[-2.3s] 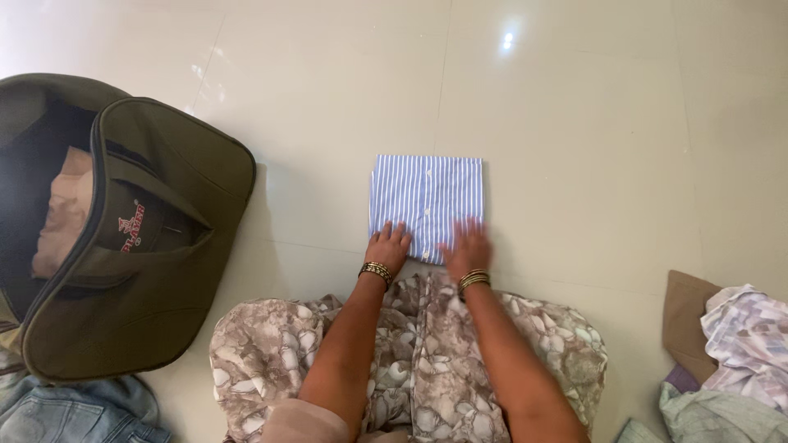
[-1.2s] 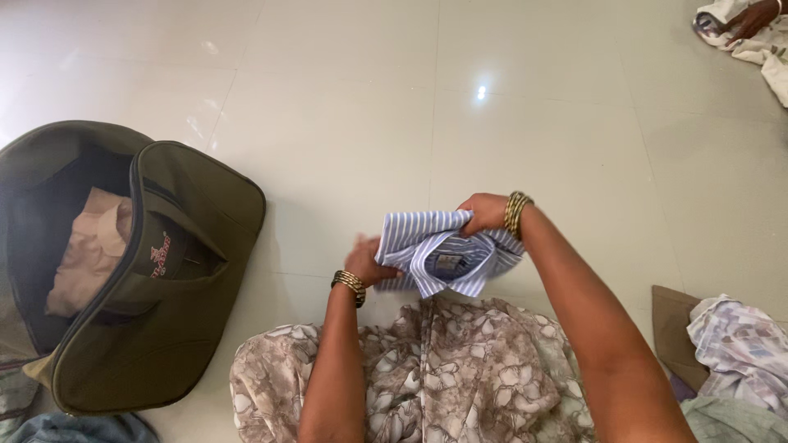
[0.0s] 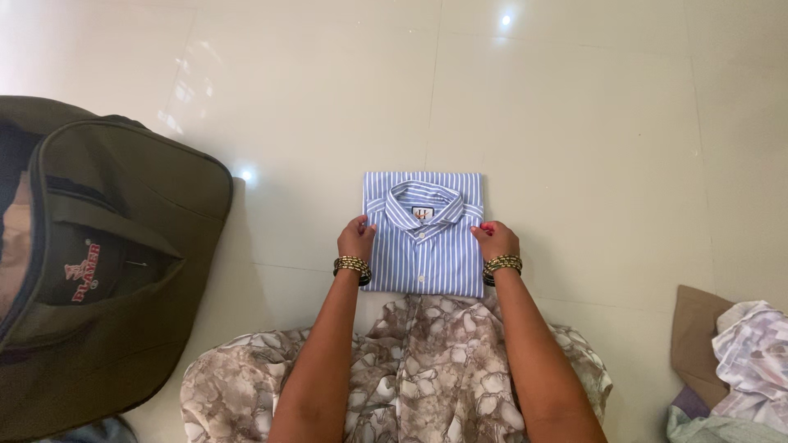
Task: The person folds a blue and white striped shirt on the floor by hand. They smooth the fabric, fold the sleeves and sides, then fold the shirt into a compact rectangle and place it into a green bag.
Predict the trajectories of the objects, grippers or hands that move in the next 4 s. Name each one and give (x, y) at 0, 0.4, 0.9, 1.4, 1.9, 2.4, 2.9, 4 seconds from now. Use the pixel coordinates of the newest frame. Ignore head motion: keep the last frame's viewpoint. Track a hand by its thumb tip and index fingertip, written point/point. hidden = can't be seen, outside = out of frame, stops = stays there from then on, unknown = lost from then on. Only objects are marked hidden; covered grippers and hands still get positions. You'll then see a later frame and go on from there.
blue and white striped shirt: (424, 234) (422, 236) (426, 217) (423, 215) stops
left hand: (373, 227)/(363, 219) (379, 224)/(372, 222) (377, 196)/(373, 188) (416, 230)/(413, 213) (384, 233)/(364, 211) (412, 236)/(397, 209) (417, 233)/(410, 217) (398, 219)/(388, 190)
right hand: (473, 230)/(483, 230) (471, 235)/(478, 235) (479, 212)/(481, 205) (432, 232)/(425, 223) (427, 250)/(429, 224) (428, 238)/(440, 214) (433, 229)/(434, 216) (438, 210)/(449, 203)

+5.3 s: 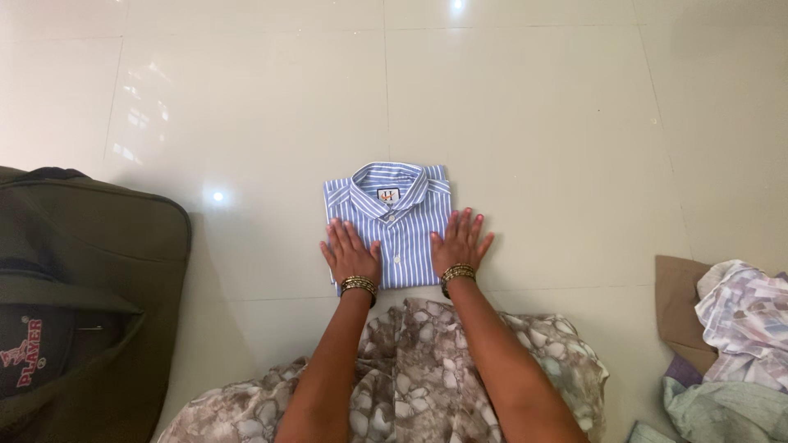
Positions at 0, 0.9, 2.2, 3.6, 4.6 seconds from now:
blue and white striped shirt: (390, 229) (390, 227) (392, 231) (396, 233) (399, 253)
left hand: (375, 240)/(347, 221) (376, 242)/(356, 217) (381, 257)/(370, 229) (354, 204)/(333, 182) (361, 261)/(327, 244)
right hand: (435, 233)/(458, 213) (401, 222)/(420, 205) (395, 255)/(397, 228) (391, 257)/(394, 231) (443, 235)/(467, 216)

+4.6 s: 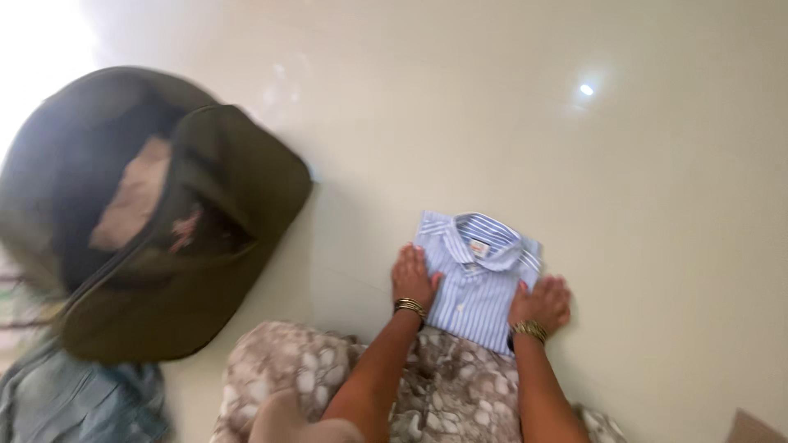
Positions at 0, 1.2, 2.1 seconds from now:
blue and white striped shirt: (475, 281) (224, 152) (248, 199)
left hand: (440, 272)/(418, 246) (132, 134)/(119, 114) (225, 231)/(229, 212)
right hand: (521, 282)/(550, 275) (268, 164)/(256, 139) (244, 297)/(247, 272)

